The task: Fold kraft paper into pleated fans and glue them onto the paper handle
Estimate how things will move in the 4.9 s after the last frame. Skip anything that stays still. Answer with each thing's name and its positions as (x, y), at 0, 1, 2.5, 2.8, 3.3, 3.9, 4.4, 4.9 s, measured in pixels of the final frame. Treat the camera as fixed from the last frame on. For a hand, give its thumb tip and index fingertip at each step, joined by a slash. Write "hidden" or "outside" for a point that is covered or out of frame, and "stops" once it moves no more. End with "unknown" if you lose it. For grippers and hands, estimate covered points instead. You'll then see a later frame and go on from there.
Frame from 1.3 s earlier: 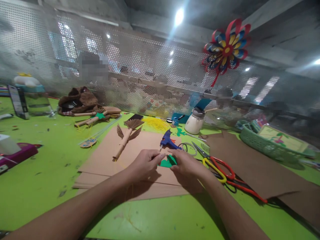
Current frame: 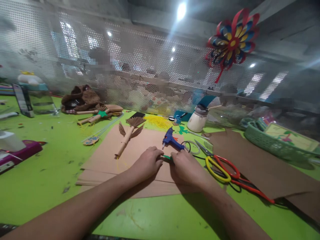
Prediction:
green paper piece: (167, 158) (169, 148) (166, 153) (165, 153) (164, 153) (164, 157) (165, 158) (167, 156)
left hand: (161, 160)/(165, 157) (164, 148)/(162, 154) (164, 149)/(169, 154) (166, 154)/(167, 156) (166, 159)/(167, 153) (167, 163)/(169, 157) (167, 163)/(170, 154) (168, 161)/(170, 151)
right hand: (175, 163)/(173, 164) (175, 147)/(172, 151) (170, 147)/(171, 155) (174, 146)/(173, 150) (167, 157)/(164, 153) (169, 155)/(167, 157) (170, 150)/(170, 153) (166, 151)/(171, 158)

